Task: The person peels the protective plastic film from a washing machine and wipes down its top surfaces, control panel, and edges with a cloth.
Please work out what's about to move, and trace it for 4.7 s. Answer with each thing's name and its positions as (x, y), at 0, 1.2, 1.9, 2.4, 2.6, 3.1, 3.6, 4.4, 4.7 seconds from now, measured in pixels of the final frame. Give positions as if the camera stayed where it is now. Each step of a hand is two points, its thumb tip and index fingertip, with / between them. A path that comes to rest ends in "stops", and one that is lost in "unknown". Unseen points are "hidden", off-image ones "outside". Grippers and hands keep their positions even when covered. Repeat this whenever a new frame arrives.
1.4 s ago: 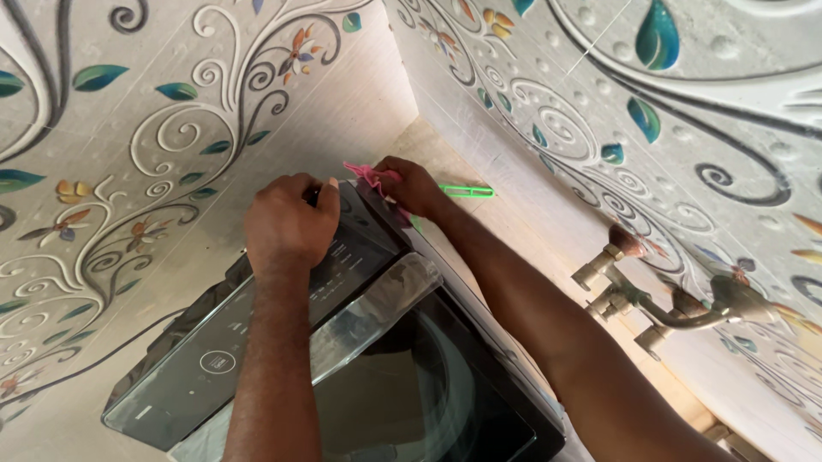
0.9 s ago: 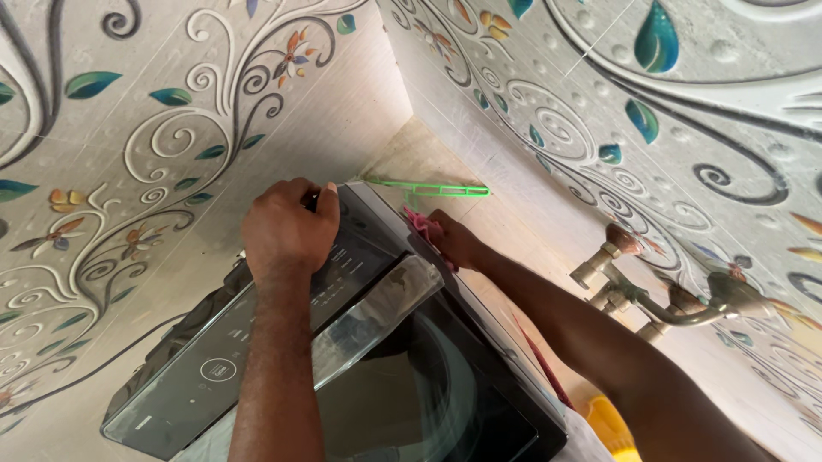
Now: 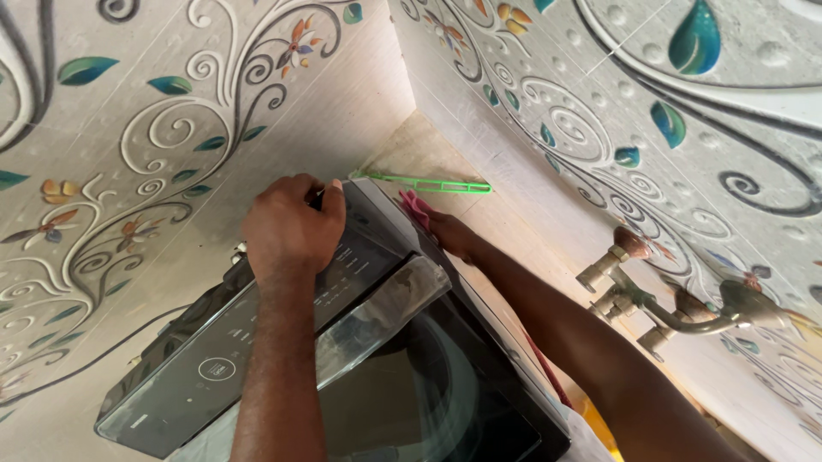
pink cloth: (416, 209) (377, 204) (396, 202) (404, 225) (416, 236) (477, 258) (415, 245) (444, 272) (439, 287)
left hand: (335, 184)/(318, 196) (323, 167)/(311, 189) (330, 172)/(316, 189) (334, 171)/(318, 185) (330, 171)/(317, 185) (331, 164)/(319, 186) (327, 157)/(312, 178) (330, 154)/(319, 179) (358, 156)/(321, 166)
right hand: (426, 219)/(420, 204) (406, 236)/(382, 204) (405, 212)/(400, 200) (413, 238)/(408, 224) (426, 244)/(420, 236) (464, 272)/(459, 256) (427, 240)/(416, 238) (451, 272)/(444, 271) (445, 285)/(436, 285)

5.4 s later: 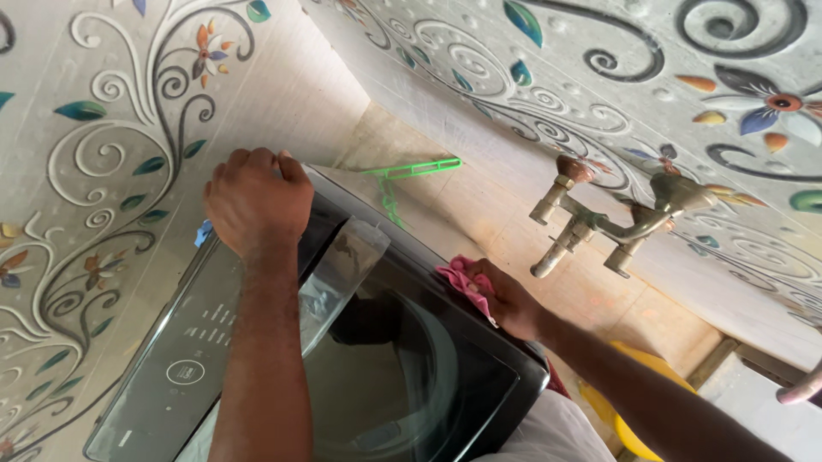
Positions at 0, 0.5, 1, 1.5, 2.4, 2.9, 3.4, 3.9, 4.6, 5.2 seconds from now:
pink cloth: (469, 282) (442, 268) (492, 291) (430, 229) (411, 224) (386, 206) (370, 191) (351, 173) (385, 191) (398, 195)
right hand: (469, 287)/(460, 279) (440, 278)/(437, 275) (495, 296)/(481, 283) (435, 226)/(426, 226) (419, 241)/(406, 216) (383, 204)/(362, 202) (372, 191)/(356, 188) (352, 179)/(348, 168) (384, 195)/(374, 185) (396, 202)/(391, 194)

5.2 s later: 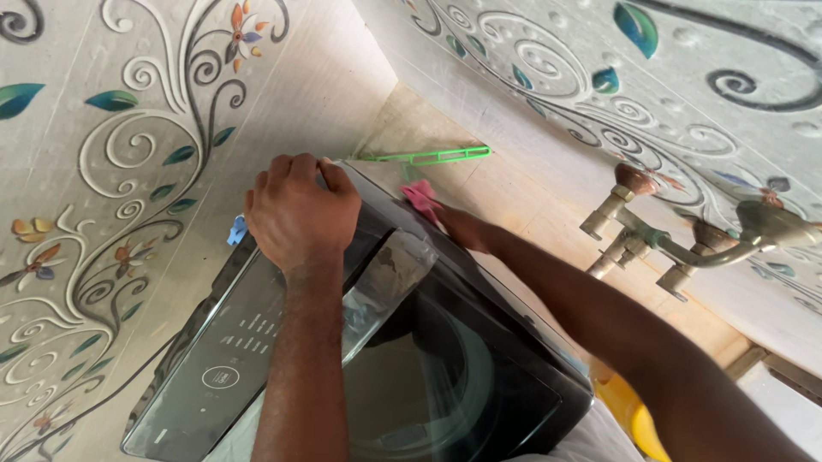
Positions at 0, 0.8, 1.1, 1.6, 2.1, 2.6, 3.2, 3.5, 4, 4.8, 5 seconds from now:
pink cloth: (421, 200) (455, 229) (463, 244) (423, 233) (413, 216) (423, 227) (417, 225) (408, 220) (436, 239) (364, 166) (382, 184)
left hand: (320, 165)/(318, 176) (323, 153)/(318, 164) (361, 184)/(318, 175) (375, 201)/(336, 172) (383, 210)/(350, 181) (382, 209)/(344, 179) (385, 211)/(349, 181) (373, 197)/(349, 177) (364, 195)/(342, 179) stops
right hand: (421, 207)/(412, 199) (461, 238)/(451, 227) (472, 252)/(461, 240) (435, 247)/(419, 232) (422, 234)/(405, 220) (432, 238)/(418, 228) (426, 240)/(414, 223) (420, 240)/(406, 215) (442, 253)/(431, 235) (380, 197)/(362, 185) (388, 195)/(371, 181)

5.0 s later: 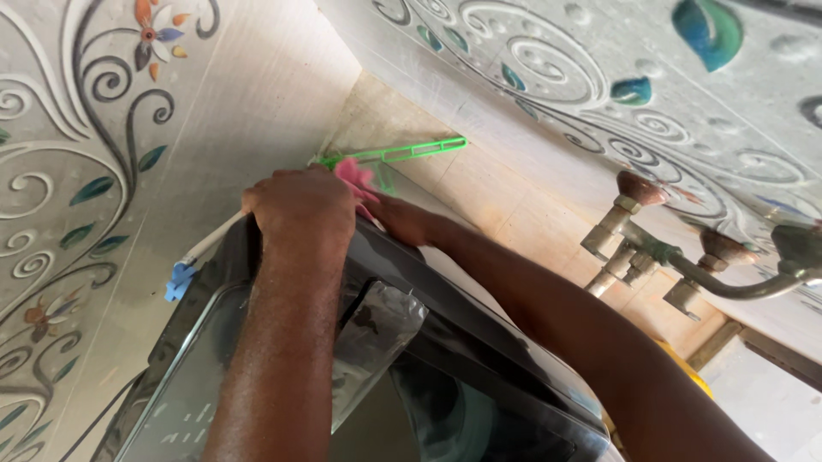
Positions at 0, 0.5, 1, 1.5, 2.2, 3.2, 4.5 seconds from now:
pink cloth: (356, 184) (347, 178) (336, 169) (352, 178) (354, 186) (338, 228) (326, 209)
left hand: (330, 202)/(307, 184) (336, 200)/(308, 182) (328, 203)/(301, 184) (323, 206)/(299, 188) (322, 205)/(302, 191) (317, 180)/(298, 166) (301, 237)/(293, 235)
right hand: (361, 197)/(345, 180) (356, 192)/(341, 178) (342, 196)/(322, 180) (352, 184)/(354, 196) (358, 189)/(363, 208) (329, 251)/(304, 219) (330, 220)/(318, 198)

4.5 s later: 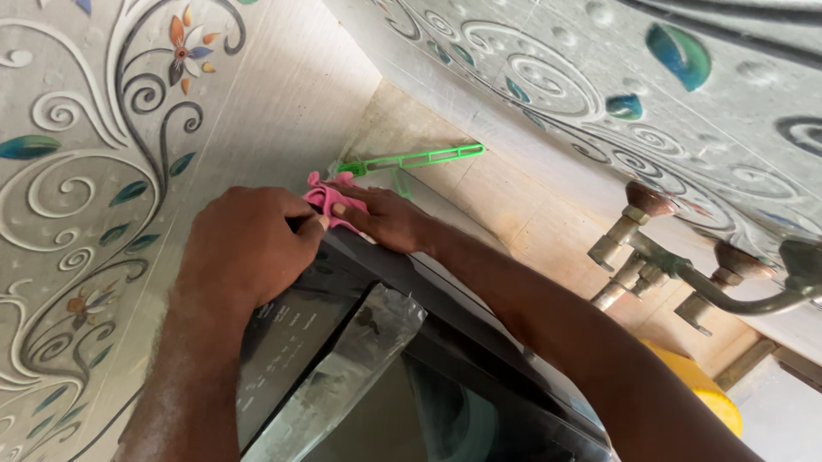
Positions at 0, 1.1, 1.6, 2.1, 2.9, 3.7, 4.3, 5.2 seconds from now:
pink cloth: (334, 203) (423, 238) (413, 242) (390, 245) (421, 259) (416, 250) (400, 238) (384, 228)
left hand: (314, 224)/(306, 223) (377, 263)/(352, 245) (382, 265)/(360, 261) (376, 259)/(356, 257) (376, 251)/(358, 249) (372, 243)/(354, 232) (370, 245)/(352, 229) (375, 247)/(357, 224)
right hand: (339, 212)/(326, 193) (433, 249)/(428, 239) (426, 264)/(409, 241) (394, 238)/(385, 238) (416, 258)/(412, 257) (416, 249)/(419, 249) (395, 234)/(393, 233) (389, 233)/(376, 229)

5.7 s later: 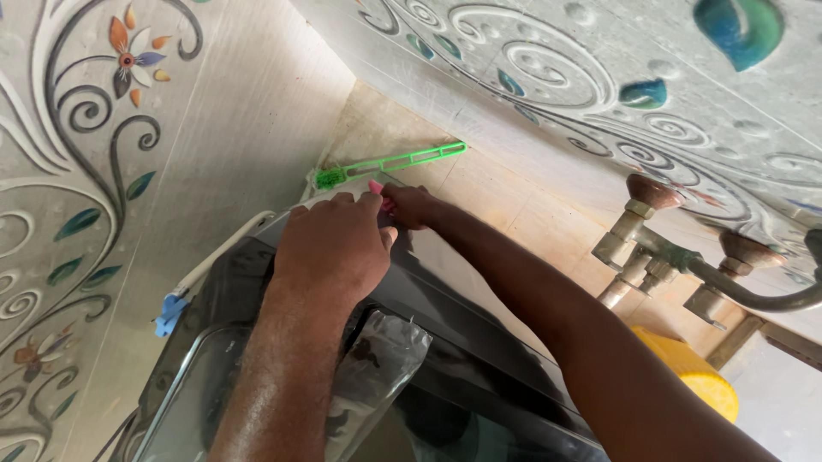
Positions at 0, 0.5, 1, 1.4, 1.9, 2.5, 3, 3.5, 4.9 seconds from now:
pink cloth: (383, 199) (409, 206) (393, 207) (400, 205) (445, 235) (440, 233) (426, 258) (425, 274) (464, 299)
left hand: (388, 233)/(362, 208) (388, 229)/(363, 208) (389, 223)/(367, 199) (391, 225)/(372, 202) (379, 241)/(364, 214) (406, 243)/(388, 230) (407, 240)/(389, 227) (403, 233)/(385, 219) (410, 217)/(391, 217)
right hand: (387, 213)/(383, 199) (403, 215)/(409, 209) (391, 201)/(383, 202) (406, 212)/(404, 213) (453, 251)/(446, 237) (422, 239)/(417, 228) (435, 284)/(412, 271) (440, 310)/(421, 271) (481, 325)/(459, 314)

